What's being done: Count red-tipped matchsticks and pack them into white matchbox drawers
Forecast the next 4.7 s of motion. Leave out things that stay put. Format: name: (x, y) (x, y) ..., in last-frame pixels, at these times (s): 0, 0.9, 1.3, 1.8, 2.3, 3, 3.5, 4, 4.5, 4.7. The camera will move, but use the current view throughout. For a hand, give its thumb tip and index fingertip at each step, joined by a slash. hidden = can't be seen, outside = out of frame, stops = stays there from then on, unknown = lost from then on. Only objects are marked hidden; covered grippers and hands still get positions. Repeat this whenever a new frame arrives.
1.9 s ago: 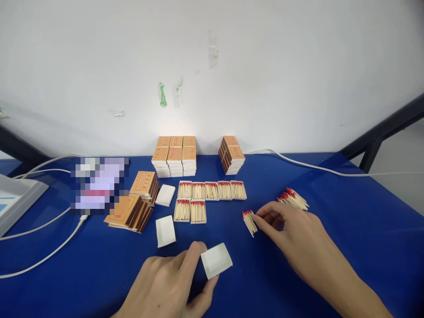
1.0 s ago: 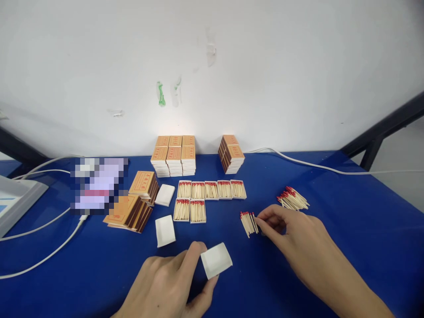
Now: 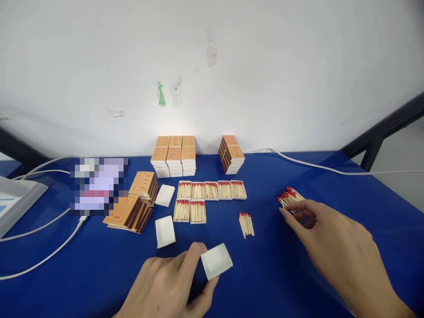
red-tipped matchstick: hidden (281, 203) (280, 204) (277, 209) (262, 218) (258, 221) (254, 223) hidden hidden hidden
red-tipped matchstick: hidden hidden hidden hidden hidden hidden hidden (287, 204) (277, 209) (266, 214)
right hand: (282, 208)/(286, 213) (282, 203)/(285, 207) (283, 201)/(285, 209) (282, 209)/(283, 216) (263, 217)/(268, 229) (260, 217)/(267, 229) (257, 218)/(259, 228) (288, 203)/(290, 210) (281, 205)/(284, 219) (270, 212)/(273, 223)

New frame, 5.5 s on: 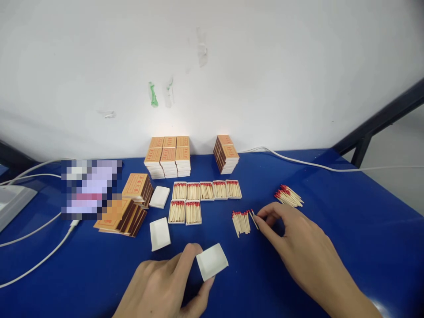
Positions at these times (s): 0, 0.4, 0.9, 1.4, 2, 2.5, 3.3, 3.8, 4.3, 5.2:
red-tipped matchstick: hidden hidden (280, 204) (261, 216) (255, 223) (254, 218) (256, 219) (254, 220) hidden hidden
red-tipped matchstick: hidden hidden hidden hidden hidden hidden hidden hidden (279, 225) (260, 219)
right hand: (256, 216)/(260, 224) (269, 207)/(269, 211) (285, 202)/(285, 211) (263, 210)/(267, 222) (264, 216)/(264, 222) (255, 218)/(259, 227) (257, 215)/(263, 229) (279, 224)/(284, 226) (282, 228)/(283, 234) (260, 219)/(267, 232)

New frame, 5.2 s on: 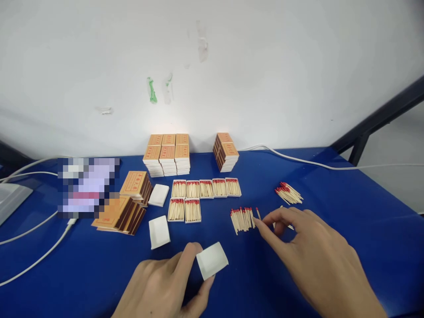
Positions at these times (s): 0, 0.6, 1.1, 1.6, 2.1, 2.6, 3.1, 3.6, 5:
red-tipped matchstick: hidden hidden hidden (275, 223) (271, 219) (276, 220) (258, 214) (245, 220) (243, 221)
right hand: (259, 217)/(266, 229) (245, 211)/(254, 229) (274, 217)/(288, 218) (272, 223)/(280, 227) (277, 223)/(281, 229) (281, 221)/(284, 227) (263, 217)/(268, 223) (254, 220)/(257, 230) (242, 216)/(252, 234)

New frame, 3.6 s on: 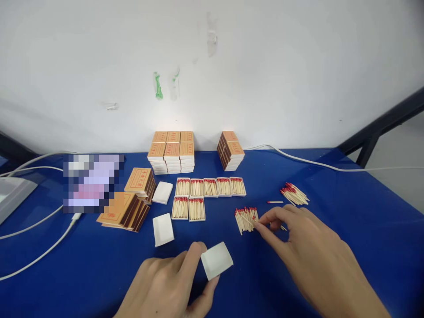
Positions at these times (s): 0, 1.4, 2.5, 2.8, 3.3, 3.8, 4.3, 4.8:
red-tipped matchstick: hidden hidden hidden hidden hidden (275, 219) (256, 215) hidden
right hand: (259, 220)/(262, 230) (248, 215)/(257, 234) (260, 228)/(266, 236) (256, 228)/(259, 239) (262, 220)/(264, 226) (282, 223)/(284, 231) (262, 215)/(266, 225) (274, 213)/(277, 230)

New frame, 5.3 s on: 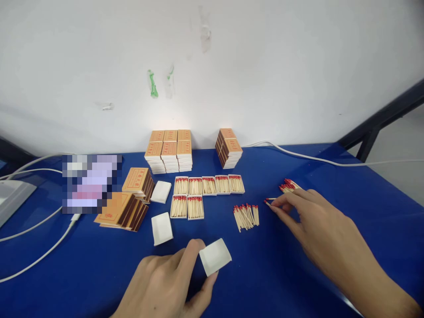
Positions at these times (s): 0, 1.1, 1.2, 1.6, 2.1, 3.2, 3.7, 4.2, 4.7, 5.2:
red-tipped matchstick: (270, 204) (261, 215) (261, 218) (256, 219) hidden hidden hidden hidden hidden hidden
red-tipped matchstick: hidden hidden hidden hidden (286, 192) (274, 208) (251, 213) hidden hidden hidden
right hand: (276, 203)/(275, 212) (264, 211)/(262, 218) (262, 211)/(261, 219) (262, 211)/(258, 220) (290, 193)/(288, 196) (279, 209)/(277, 217) (250, 210)/(251, 215) (291, 192)/(291, 196) (291, 192)/(290, 198) (290, 190)/(290, 191)

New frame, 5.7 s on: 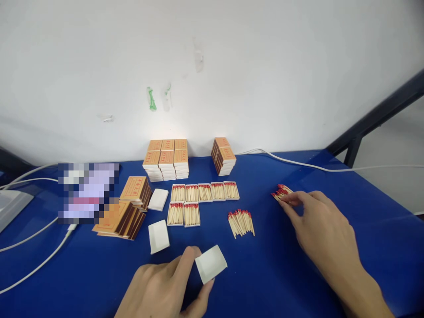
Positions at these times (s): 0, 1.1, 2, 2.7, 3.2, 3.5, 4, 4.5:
red-tipped matchstick: (278, 199) hidden (258, 218) (257, 228) hidden hidden hidden hidden
left hand: (206, 270)/(201, 264) (205, 270)/(201, 263) (205, 271)/(201, 264) (203, 273)/(201, 265) (202, 271)/(201, 266) (201, 273)/(203, 266) (204, 271)/(205, 250) (205, 272)/(207, 251)

